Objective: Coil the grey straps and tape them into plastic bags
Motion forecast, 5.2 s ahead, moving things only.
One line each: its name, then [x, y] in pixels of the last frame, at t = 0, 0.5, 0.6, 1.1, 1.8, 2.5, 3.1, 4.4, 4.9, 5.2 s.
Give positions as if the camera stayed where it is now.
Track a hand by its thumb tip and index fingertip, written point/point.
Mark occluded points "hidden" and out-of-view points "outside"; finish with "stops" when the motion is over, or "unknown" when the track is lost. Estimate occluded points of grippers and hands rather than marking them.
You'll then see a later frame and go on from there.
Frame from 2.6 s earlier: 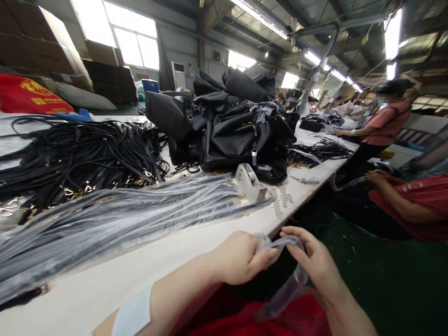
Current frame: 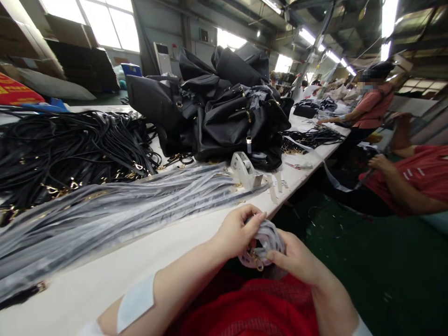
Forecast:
grey plastic-sleeved strap with gold clasp: [262, 245] [270, 238] [263, 236] [239, 217] [228, 205] [248, 227] [250, 234] [266, 247] stops
white paper strip: hidden hidden hidden [277, 182] [289, 199] [260, 232] [268, 229] [271, 226] [273, 231] [267, 237]
left hand: [266, 215]/[264, 223] [273, 234]/[277, 227] [271, 233]/[273, 229] [241, 207]/[242, 207] [225, 184]/[228, 190] [251, 205]/[253, 208] [258, 209]/[258, 218] [269, 230]/[267, 239] [269, 244]/[267, 233] [270, 248]/[267, 234]
right hand: [267, 253]/[257, 241] [263, 235]/[258, 241] [258, 236]/[255, 240] [272, 197]/[274, 196] [298, 209]/[296, 209] [272, 230]/[276, 242] [263, 230]/[267, 237] [274, 220]/[271, 230] [268, 236]/[265, 236] [267, 237]/[271, 241]

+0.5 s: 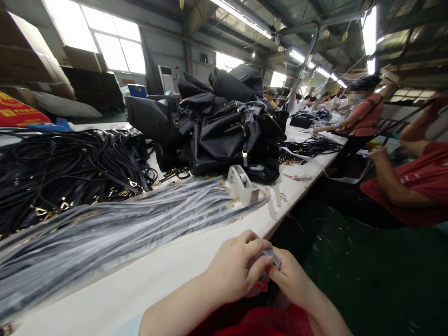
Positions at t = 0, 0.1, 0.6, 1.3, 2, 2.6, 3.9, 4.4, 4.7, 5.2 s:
grey plastic-sleeved strap with gold clasp: [267, 263] [259, 260] [235, 236] [223, 223] [244, 249] [245, 258] [263, 274] [266, 277] [265, 276] [239, 260]
white paper strip: hidden hidden [275, 195] [287, 215] [255, 255] [264, 252] [269, 247] [270, 254] [264, 262] [251, 253]
left hand: [269, 260]/[274, 250] [267, 258]/[270, 252] [237, 225]/[238, 224] [219, 200]/[223, 206] [247, 224]/[249, 226] [253, 229]/[254, 238] [265, 253]/[264, 263] [266, 270]/[264, 256] [267, 275]/[264, 257] [251, 245]/[257, 241]
right hand: [259, 260]/[255, 266] [254, 261]/[251, 265] [271, 212]/[273, 211] [297, 227]/[295, 227] [268, 254]/[274, 268] [260, 253]/[264, 261] [271, 241]/[269, 252] [265, 261]/[263, 260] [264, 262]/[269, 266] [266, 264]/[251, 252]

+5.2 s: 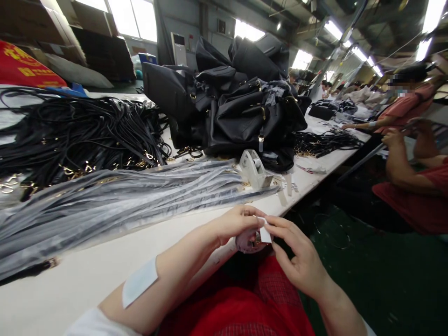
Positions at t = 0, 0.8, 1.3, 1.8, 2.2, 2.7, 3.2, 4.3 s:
grey plastic-sleeved strap with gold clasp: [252, 237] [265, 232] [258, 212] [252, 212] [256, 209] [277, 214] [266, 207] [311, 145]
white paper strip: [265, 232] [264, 236] [262, 215] [258, 210] [257, 203] [281, 211] [263, 210] hidden
small piece of clear tape: hidden [279, 194] [277, 197] [262, 221] [260, 211] hidden hidden hidden
left hand: [266, 225]/[271, 223] [261, 235]/[269, 229] [264, 213]/[266, 206] [258, 205]/[260, 198] [260, 209]/[262, 198] [276, 226]/[286, 219] [269, 212]/[272, 210] [263, 223]/[263, 226]
right hand: [279, 245]/[265, 232] [267, 172]/[267, 175] [272, 186]/[273, 192] [267, 216]/[264, 228] [259, 217]/[259, 228] [263, 216]/[262, 220] [267, 216]/[263, 221] [319, 177]/[315, 179]

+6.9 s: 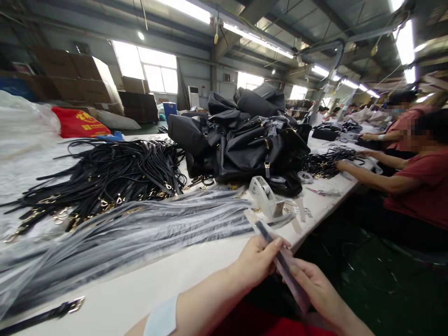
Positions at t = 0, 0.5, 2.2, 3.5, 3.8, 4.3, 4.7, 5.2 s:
grey plastic-sleeved strap with gold clasp: [281, 259] [281, 253] [273, 245] [293, 261] [278, 261] [259, 232] [275, 251] [249, 223]
left hand: [283, 236]/[287, 249] [299, 261]/[307, 266] [259, 226]/[262, 229] [281, 252]/[272, 261] [273, 230]/[291, 277] [268, 236]/[260, 240] [270, 225]/[284, 271] [238, 200]/[262, 216]

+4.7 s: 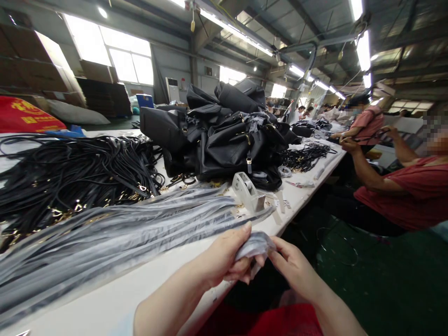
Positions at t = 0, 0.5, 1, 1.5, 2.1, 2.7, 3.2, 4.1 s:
grey plastic-sleeved strap with gold clasp: [255, 246] [230, 221] [247, 233] [271, 252] [259, 252] [258, 254] [259, 252] [246, 253]
left hand: [249, 221]/[263, 266] [217, 199]/[241, 213] [254, 251]/[245, 238] [267, 246]/[261, 276] [254, 226]/[258, 233] [259, 232]/[260, 232] [259, 242]/[262, 248] [251, 246]/[246, 254]
right hand: [266, 248]/[256, 244] [250, 255]/[243, 248] [282, 290]/[266, 295] [284, 250]/[276, 243] [259, 258]/[257, 264] [259, 258]/[257, 260] [270, 229]/[260, 241] [278, 218]/[282, 219]

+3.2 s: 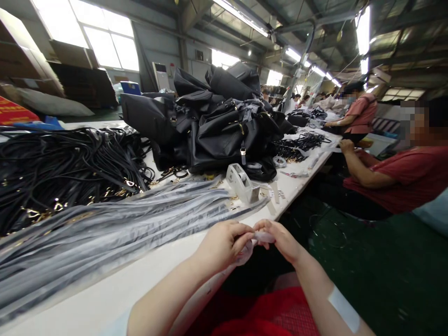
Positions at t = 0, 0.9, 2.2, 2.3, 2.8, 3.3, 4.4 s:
grey plastic-sleeved strap with gold clasp: [252, 245] [240, 245] [240, 245] [239, 245] [242, 266] [256, 269] [260, 266]
white paper strip: hidden [276, 194] [251, 242] [253, 240] [261, 242] [268, 255] [261, 263]
left hand: [252, 235]/[255, 240] [245, 238]/[240, 246] [242, 219]/[247, 224] [246, 223]/[249, 231] [256, 246]/[258, 249] [263, 257]/[270, 260] [260, 277]/[257, 269]
right hand: [263, 221]/[254, 233] [272, 209]/[276, 209] [260, 244]/[258, 248] [261, 238]/[258, 241] [261, 228]/[259, 230] [251, 240]/[247, 243] [261, 252]/[260, 262]

